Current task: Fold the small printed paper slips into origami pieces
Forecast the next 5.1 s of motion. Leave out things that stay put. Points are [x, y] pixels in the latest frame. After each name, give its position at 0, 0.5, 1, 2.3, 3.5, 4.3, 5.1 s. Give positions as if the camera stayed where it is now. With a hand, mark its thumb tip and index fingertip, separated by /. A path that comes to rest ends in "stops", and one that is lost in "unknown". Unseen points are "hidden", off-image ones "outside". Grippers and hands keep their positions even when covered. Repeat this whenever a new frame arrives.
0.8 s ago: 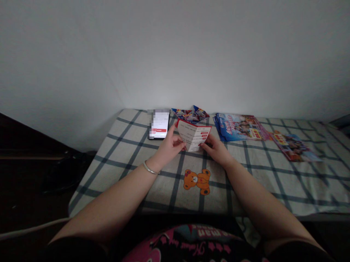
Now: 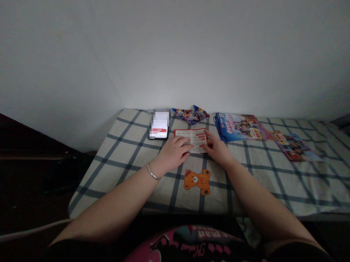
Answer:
left hand: [188, 153]/[193, 147] [188, 154]/[193, 148] [188, 158]/[193, 156] [189, 158]/[192, 157] [191, 161]/[194, 154] [191, 160]/[195, 155] [195, 164]/[198, 153]
right hand: [203, 145]/[203, 130] [207, 147]/[201, 146] [207, 149]/[204, 149] [199, 141]/[200, 142] stops

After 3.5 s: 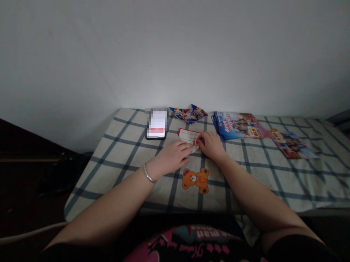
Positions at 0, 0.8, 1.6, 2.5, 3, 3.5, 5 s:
right hand: [198, 140]/[198, 141] [199, 140]/[199, 140] [198, 139]/[197, 139] [201, 149]/[196, 148] [200, 148]/[196, 147] [204, 143]/[200, 140] [205, 142]/[200, 139]

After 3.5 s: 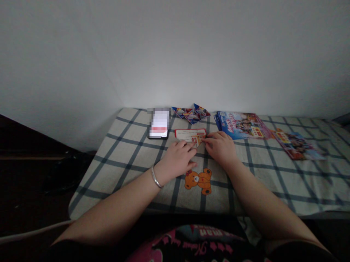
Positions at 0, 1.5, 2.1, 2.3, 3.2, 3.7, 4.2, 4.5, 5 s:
left hand: [196, 164]/[195, 152] [196, 156]/[194, 149] [196, 156]/[197, 148] [193, 158]/[196, 151] [189, 158]/[192, 155] [190, 156]/[193, 148] [189, 153]/[189, 141] [193, 156]/[191, 146] [196, 153]/[191, 142]
right hand: [206, 143]/[202, 140] [207, 142]/[202, 139] [208, 141]/[203, 137] [208, 141]/[203, 138] [209, 140]/[205, 135] [205, 141]/[203, 142] [200, 147]/[196, 147] [205, 142]/[201, 135] [203, 142]/[198, 138]

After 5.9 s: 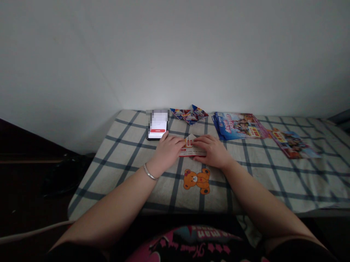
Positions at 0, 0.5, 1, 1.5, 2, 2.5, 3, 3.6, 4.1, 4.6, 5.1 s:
left hand: [181, 147]/[187, 144] [188, 158]/[185, 146] [187, 154]/[185, 149] [186, 151]/[186, 149] [186, 150]/[184, 149] [184, 146]/[183, 146] [183, 144]/[182, 146] [185, 144]/[189, 138] [187, 145]/[192, 143] [192, 154]/[196, 147] [191, 156]/[196, 146]
right hand: [194, 158]/[191, 144] [194, 156]/[192, 148] [197, 153]/[195, 154] [196, 152]/[197, 152] [195, 154]/[195, 150] [197, 145]/[195, 145] [196, 143]/[197, 143] [198, 141]/[200, 142] [199, 141]/[200, 142] [199, 140]/[200, 141] [202, 141]/[200, 138]

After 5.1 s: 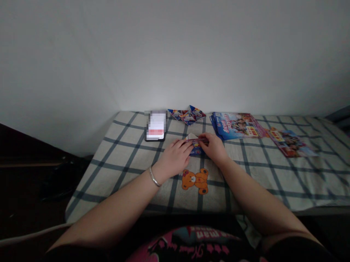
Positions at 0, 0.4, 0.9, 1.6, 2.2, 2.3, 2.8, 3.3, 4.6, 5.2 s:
left hand: [190, 156]/[195, 147] [190, 155]/[195, 147] [188, 154]/[194, 147] [184, 151]/[186, 148] [178, 153]/[176, 155] [178, 153]/[176, 155] [183, 150]/[179, 150] [184, 153]/[184, 150] [189, 158]/[193, 145] [186, 152]/[190, 142]
right hand: [201, 142]/[198, 138] [199, 146]/[196, 147] [199, 149]/[194, 149] [210, 147]/[206, 148] [213, 147]/[209, 147] [213, 147]/[209, 148] [200, 150]/[193, 147] [198, 150]/[192, 148] [204, 141]/[202, 136] [203, 144]/[203, 144]

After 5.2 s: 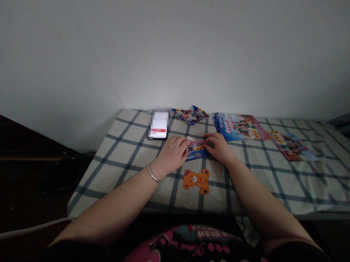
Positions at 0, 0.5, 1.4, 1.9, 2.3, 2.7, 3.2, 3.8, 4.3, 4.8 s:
red and blue printed paper flyer: [194, 149] [191, 153] [197, 137] [191, 141] stops
left hand: [187, 152]/[191, 142] [186, 149]/[191, 136] [184, 144]/[187, 131] [189, 152]/[194, 148] [190, 157]/[196, 152] [190, 157]/[195, 152] [191, 158]/[198, 150] [194, 160]/[199, 150] stops

